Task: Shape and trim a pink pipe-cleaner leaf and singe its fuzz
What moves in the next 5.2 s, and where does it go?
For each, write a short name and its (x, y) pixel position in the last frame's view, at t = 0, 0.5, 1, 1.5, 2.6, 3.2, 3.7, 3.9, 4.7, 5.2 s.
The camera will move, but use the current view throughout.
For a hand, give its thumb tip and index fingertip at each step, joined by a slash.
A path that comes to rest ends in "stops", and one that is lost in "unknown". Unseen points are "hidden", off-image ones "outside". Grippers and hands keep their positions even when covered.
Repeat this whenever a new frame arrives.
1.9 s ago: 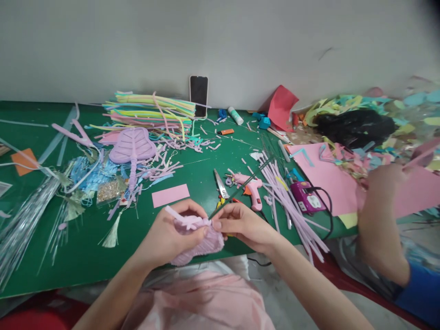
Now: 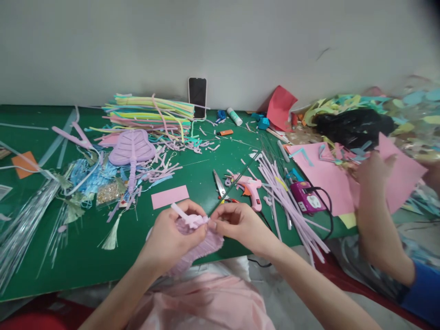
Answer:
pink pipe-cleaner leaf with green wire stem: (197, 240) (200, 243) (201, 244) (198, 242) (198, 242) (197, 240) (197, 238) (199, 236) (193, 219) (192, 220)
left hand: (208, 225)/(203, 222) (208, 231)/(207, 225) (209, 231)/(207, 226) (208, 226)/(204, 219) (208, 224)/(203, 218) (209, 220)/(205, 215) (209, 221)/(203, 211) (207, 216)/(201, 207) (190, 203)/(186, 190) (186, 201)/(180, 188)
right hand: (204, 229)/(210, 226) (209, 231)/(213, 229) (212, 230)/(212, 230) (216, 218)/(215, 223) (216, 218)/(214, 224) (210, 219)/(212, 223) (222, 206)/(216, 220) (233, 202)/(215, 207) (227, 207)/(225, 194) (219, 209)/(229, 187)

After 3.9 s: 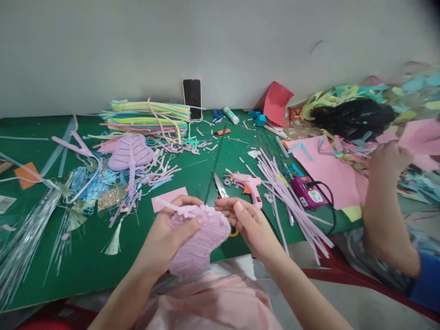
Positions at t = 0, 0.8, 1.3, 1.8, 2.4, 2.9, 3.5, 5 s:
pink pipe-cleaner leaf with green wire stem: (199, 237) (193, 221) (191, 222) (185, 219) (189, 219) (194, 221) (200, 224) (204, 226)
scissors with yellow and red handles: (223, 194) (223, 194) (221, 199) (237, 200) (255, 201) (237, 204) (229, 214) (234, 209)
left hand: (206, 217)/(200, 208) (189, 204)/(185, 192) (184, 203)/(179, 190) (175, 202)/(173, 185) (178, 202)/(175, 186) (183, 204)/(179, 187) (189, 205)/(185, 186) (197, 208)/(194, 191)
right hand: (231, 201)/(215, 207) (226, 207)/(224, 194) (219, 209)/(227, 186) (230, 222)/(233, 200) (239, 212)/(246, 199) (227, 226)/(237, 198) (236, 224)/(233, 208) (241, 216)/(239, 203)

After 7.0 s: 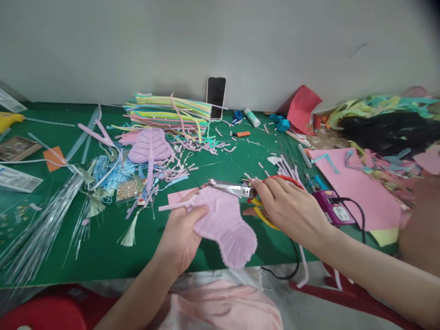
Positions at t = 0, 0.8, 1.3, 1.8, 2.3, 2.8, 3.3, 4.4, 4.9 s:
pink pipe-cleaner leaf with green wire stem: (224, 223) (228, 226) (232, 233) (222, 227) (220, 237) (217, 237) (198, 178) (202, 169) (206, 171)
scissors with yellow and red handles: (249, 192) (250, 193) (255, 199) (273, 201) (250, 252) stops
left hand: (213, 204)/(202, 183) (222, 207)/(217, 188) (223, 212)/(217, 188) (219, 213)/(216, 191) (226, 218)/(218, 194) (228, 217)/(219, 194) (212, 203)/(223, 205) (208, 192)/(202, 179) (215, 192)/(209, 179)
right hand: (246, 204)/(256, 186) (249, 202)/(255, 188) (250, 204)/(258, 191) (258, 226)/(267, 195) (240, 207)/(235, 213) (230, 214)/(231, 219) (229, 182)/(221, 198) (222, 207)/(221, 209) (226, 214)/(227, 211)

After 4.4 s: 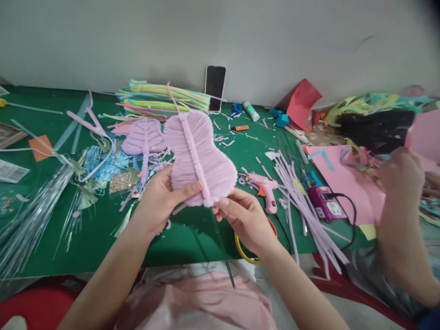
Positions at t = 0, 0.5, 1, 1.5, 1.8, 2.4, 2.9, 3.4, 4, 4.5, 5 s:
pink pipe-cleaner leaf with green wire stem: (198, 160) (203, 163) (223, 177) (227, 178) (223, 176) (224, 176) (201, 169) (210, 175) (226, 178) (221, 172) (209, 193)
right hand: (218, 200)/(217, 201) (222, 207)/(224, 204) (218, 199)/(223, 199) (233, 194)/(230, 191) (235, 196)/(238, 194) (235, 200)/(234, 199) (235, 205)/(235, 203) (240, 202)/(239, 208) (229, 194)/(232, 186) (246, 175)/(244, 175) (238, 191)/(235, 189)

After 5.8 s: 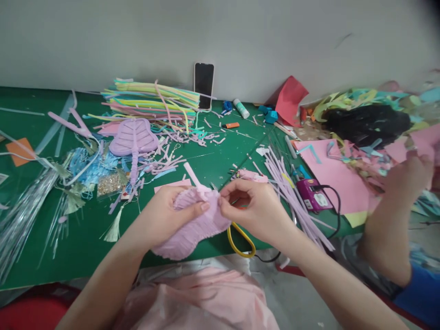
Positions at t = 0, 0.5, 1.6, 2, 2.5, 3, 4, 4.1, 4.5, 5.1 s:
pink pipe-cleaner leaf with green wire stem: (194, 220) (210, 211) (211, 204) (211, 206) (211, 210) (216, 206) (219, 207) stops
left hand: (213, 203)/(205, 199) (210, 210)/(217, 202) (207, 206)/(220, 195) (211, 207)/(224, 198) stops
right hand: (223, 203)/(220, 204) (228, 206)/(226, 207) (228, 195)/(225, 198) (226, 204)/(223, 201) (230, 205)/(229, 203) (233, 205)/(233, 200) (237, 194)/(237, 200) (238, 195)/(238, 200) (235, 197)/(238, 198) (234, 201)/(232, 202)

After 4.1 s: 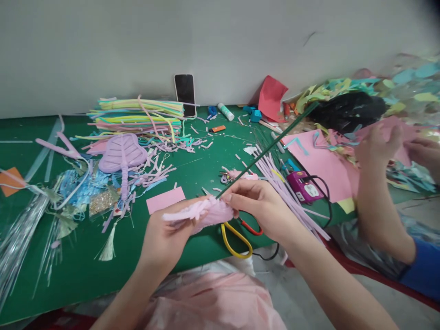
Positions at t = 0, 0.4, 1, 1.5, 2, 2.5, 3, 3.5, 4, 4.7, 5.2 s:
pink pipe-cleaner leaf with green wire stem: (206, 213) (205, 213) (205, 215) (199, 214) (200, 212) (203, 213) (205, 218) (200, 203) (205, 201) (202, 222) (201, 217)
left hand: (207, 211)/(210, 201) (204, 213)/(208, 205) (204, 211)/(209, 204) (202, 208)/(206, 199) (205, 206)/(207, 199) (204, 206)/(208, 197) (217, 212)/(215, 205) (200, 199)/(202, 196) (202, 203)/(211, 191) (208, 209)/(205, 211) (206, 209)/(210, 206)
right hand: (220, 198)/(223, 203) (217, 201)/(222, 202) (218, 205)/(217, 206) (217, 206)/(212, 203) (219, 201)/(214, 203) (231, 202)/(219, 206) (231, 205)/(226, 207) (231, 200)/(222, 196) (220, 196)/(222, 205) (228, 192)/(229, 198) (224, 200)/(226, 212)

